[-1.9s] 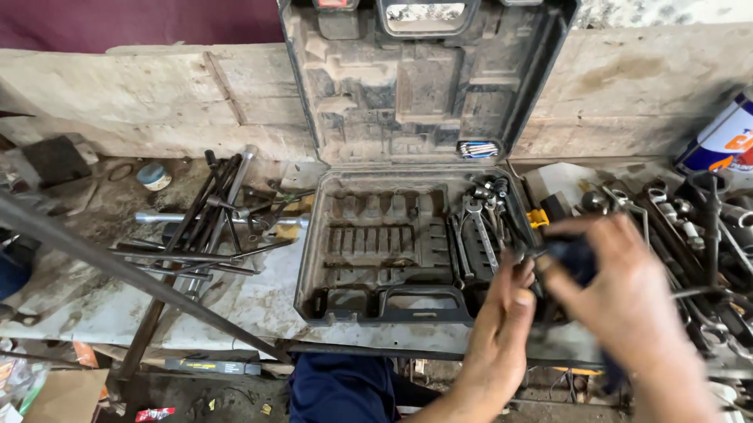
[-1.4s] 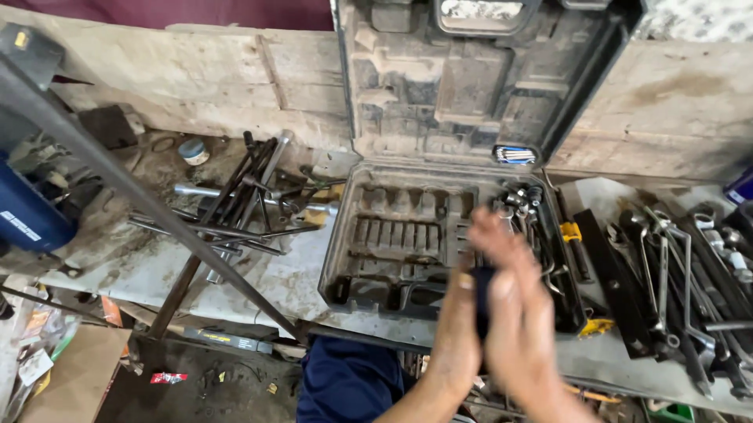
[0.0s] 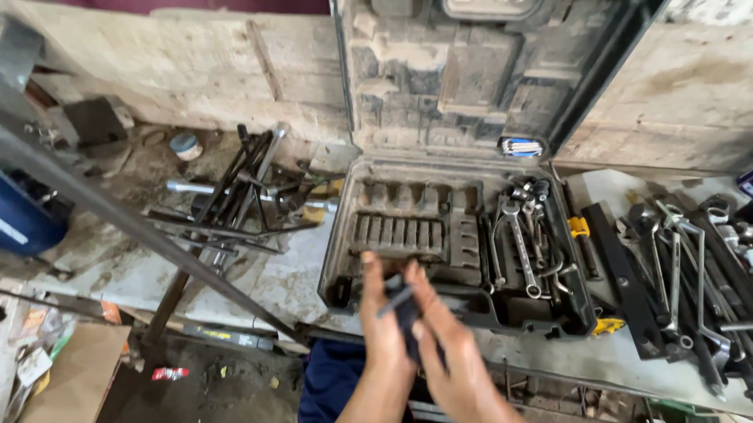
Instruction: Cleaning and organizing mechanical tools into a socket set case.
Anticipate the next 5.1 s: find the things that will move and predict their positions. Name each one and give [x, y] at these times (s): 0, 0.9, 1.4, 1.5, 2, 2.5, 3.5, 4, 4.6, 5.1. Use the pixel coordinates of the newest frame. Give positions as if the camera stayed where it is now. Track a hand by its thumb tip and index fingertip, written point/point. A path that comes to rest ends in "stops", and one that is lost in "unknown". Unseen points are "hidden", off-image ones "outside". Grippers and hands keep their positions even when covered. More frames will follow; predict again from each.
dark blue cloth rag: [406, 315] [488, 354] [561, 383] [587, 395] [682, 356] [705, 364] [546, 353] [550, 363] [524, 351] [487, 379]
short T-handle tool with large socket: [397, 302] [371, 200] [387, 206] [390, 205] [369, 227] stops
silver combination wrench: [655, 261] [655, 261] [655, 261] [655, 261] [655, 261] [697, 247] [560, 321] [546, 374] [530, 327] [455, 327]
left hand: [368, 262]/[400, 267] [350, 135]/[369, 159] [385, 189]/[369, 186] [387, 191]/[374, 186] [495, 286]/[492, 248] [559, 406]/[563, 372] [513, 364]/[523, 354] unknown
right hand: [427, 323]/[417, 279] [488, 336]/[472, 319] [562, 360]/[549, 339] [594, 351]/[588, 328] [642, 284]/[683, 278] [674, 275]/[707, 266] [533, 327]/[518, 301] [565, 301]/[536, 297] [521, 336]/[505, 347] [476, 380]/[481, 362]

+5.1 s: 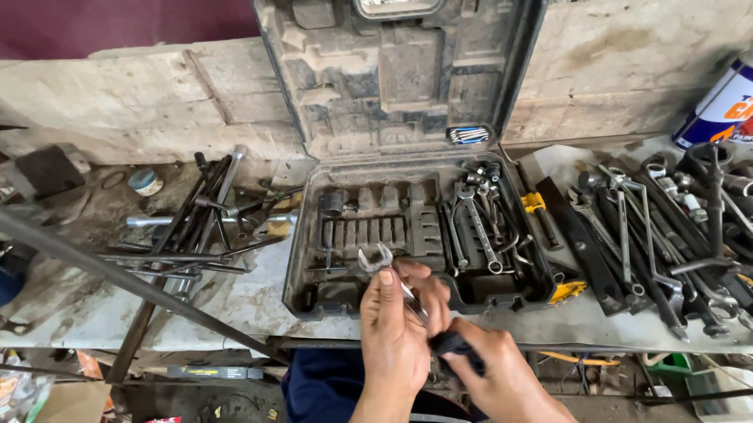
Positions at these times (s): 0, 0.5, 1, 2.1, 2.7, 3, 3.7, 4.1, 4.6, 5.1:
dark blue cloth rag: [456, 350] [491, 344] [548, 366] [599, 387] [597, 385] [598, 363] [505, 329] [492, 341] [444, 330] [469, 374]
silver combination wrench: [411, 300] [432, 277] [430, 223] [450, 226] stops
silver offset ring wrench: [624, 235] [624, 235] [624, 235] [622, 236] [619, 233] [598, 251] [487, 327] [474, 327] [431, 298] [437, 317]
left hand: [384, 272]/[417, 281] [387, 233]/[424, 237] [417, 174]/[423, 179] [619, 261]/[604, 261] [623, 256]/[620, 264] [566, 302]/[566, 299] [472, 367]/[471, 379] [468, 376]/[464, 410] [411, 271]/[434, 270] [400, 251]/[423, 276]
right hand: [446, 353]/[449, 336] [487, 331]/[470, 340] [542, 346]/[524, 349] [594, 366]/[571, 362] [589, 360]/[567, 359] [631, 304]/[586, 284] [521, 259]/[495, 265] [486, 282]/[467, 300] [432, 331]/[439, 309] [449, 367]/[443, 377]

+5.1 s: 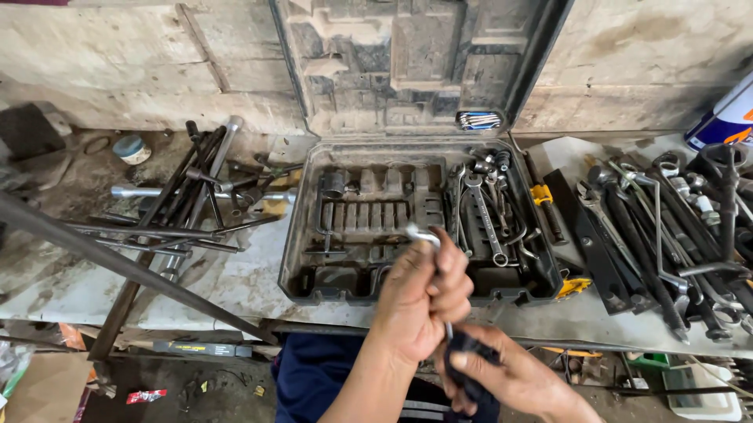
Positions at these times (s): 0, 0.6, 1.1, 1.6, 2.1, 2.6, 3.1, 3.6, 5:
dark blue cloth rag: [471, 364] [481, 306] [501, 330] [517, 263] [570, 271] [696, 241] [697, 243] [628, 254] [499, 309]
silver offset ring wrench: [445, 308] [507, 249] [502, 262] [483, 228] [481, 208] stops
long offset ring wrench: [658, 229] [658, 229] [658, 229] [658, 229] [658, 229] [658, 229] [670, 229] [599, 273] [487, 292]
left hand: [411, 238]/[434, 265] [466, 318]/[463, 315] [476, 343]/[480, 383] [458, 343]/[473, 374] [450, 345]/[464, 372] [477, 361]/[482, 382] [480, 369]/[481, 388] [576, 323]/[585, 312] [470, 251]/[491, 227]
right hand: [451, 356]/[443, 365] [466, 290]/[459, 291] [488, 291]/[482, 288] [469, 186]/[489, 187] [539, 194]/[559, 170] [655, 189]/[684, 180] [659, 169]/[698, 149] [614, 213]/[630, 191] [475, 280]/[480, 285]

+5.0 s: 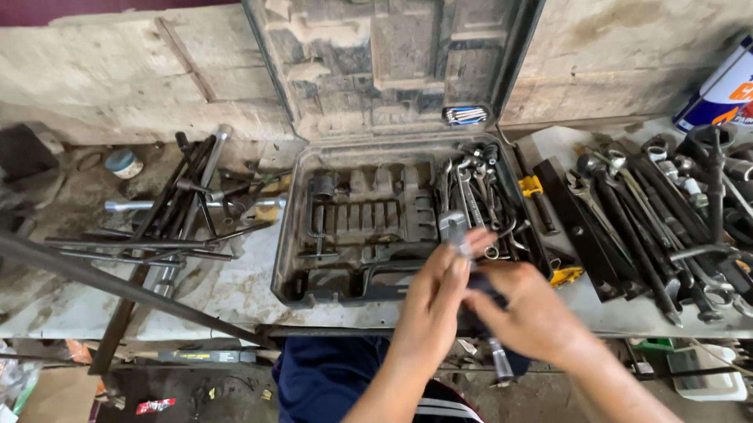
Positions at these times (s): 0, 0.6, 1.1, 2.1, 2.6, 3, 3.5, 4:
dark blue cloth rag: [492, 311] [491, 363] [468, 328] [546, 311] [548, 305] [636, 260] [712, 221] [703, 253]
long offset ring wrench: [475, 296] [457, 300] [428, 280] [499, 203] [478, 215] stops
dark T-handle socket wrench with bent grip: [717, 190] [717, 190] [717, 190] [717, 190] [717, 190] [717, 190] [717, 190] [700, 219]
left hand: [457, 256]/[478, 231] [437, 253]/[485, 267] [396, 234]/[434, 226] [419, 230]/[429, 223] [419, 229]/[428, 221] [417, 233]/[426, 225] [421, 231]/[430, 224] [461, 244]/[473, 231]
right hand: [466, 284]/[473, 288] [486, 322]/[479, 360] [451, 310]/[447, 300] [507, 240]/[518, 232] [522, 244]/[531, 240] unknown

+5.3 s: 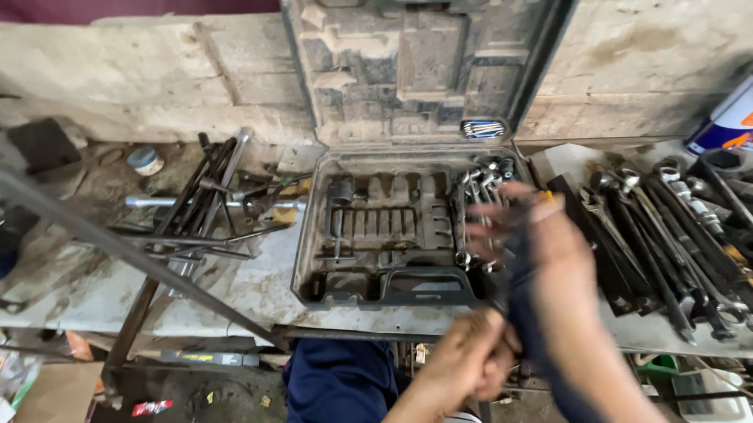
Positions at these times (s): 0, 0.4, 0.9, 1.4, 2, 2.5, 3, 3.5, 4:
dark blue cloth rag: [527, 294] [490, 310] [465, 345] [525, 355] [639, 370] outside [712, 287] [576, 314] [511, 296]
dark T-handle socket wrench with bent grip: [504, 288] [476, 245] [410, 214] [469, 194] [494, 189] [489, 200] stops
L-shaped steel socket wrench: [730, 194] [730, 194] [730, 194] [730, 194] [730, 194] outside [651, 223] [455, 230] [520, 283]
left hand: [492, 313]/[504, 341] [470, 277]/[479, 267] [426, 250]/[444, 219] [467, 178]/[482, 174] [516, 208]/[492, 185] [522, 253]/[517, 218] [524, 299]/[534, 280] [485, 291]/[497, 291] [507, 351]/[512, 366]
right hand: [551, 204]/[508, 199] [494, 261]/[483, 228] [472, 307]/[463, 272] [521, 324]/[501, 312] [645, 332]/[625, 312] [750, 271]/outside unknown

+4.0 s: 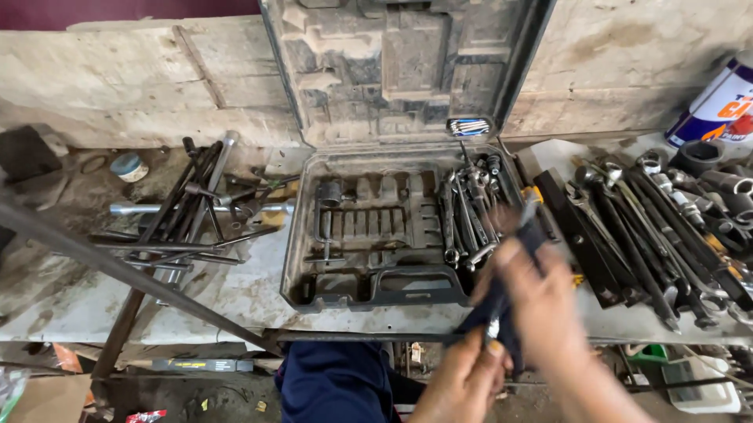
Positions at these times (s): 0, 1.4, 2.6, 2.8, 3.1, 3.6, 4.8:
dark blue cloth rag: [504, 294] [469, 370] [489, 366] [485, 366] [520, 361] [719, 249] [690, 234]
L-shaped steel socket wrench: [508, 280] [401, 297] [346, 209] [346, 222] [364, 235] stops
left hand: [502, 348]/[507, 364] [357, 233]/[381, 241] [346, 209]/[345, 194] [348, 221]/[344, 196] [355, 229]/[353, 220] [366, 258]/[364, 234] [394, 310]/[396, 285]
right hand: [513, 244]/[506, 215] [449, 403]/[459, 361] [469, 366]/[468, 351] [465, 367]/[466, 353] [502, 356]/[503, 338] [695, 264]/[726, 259] [679, 254]/[710, 242]

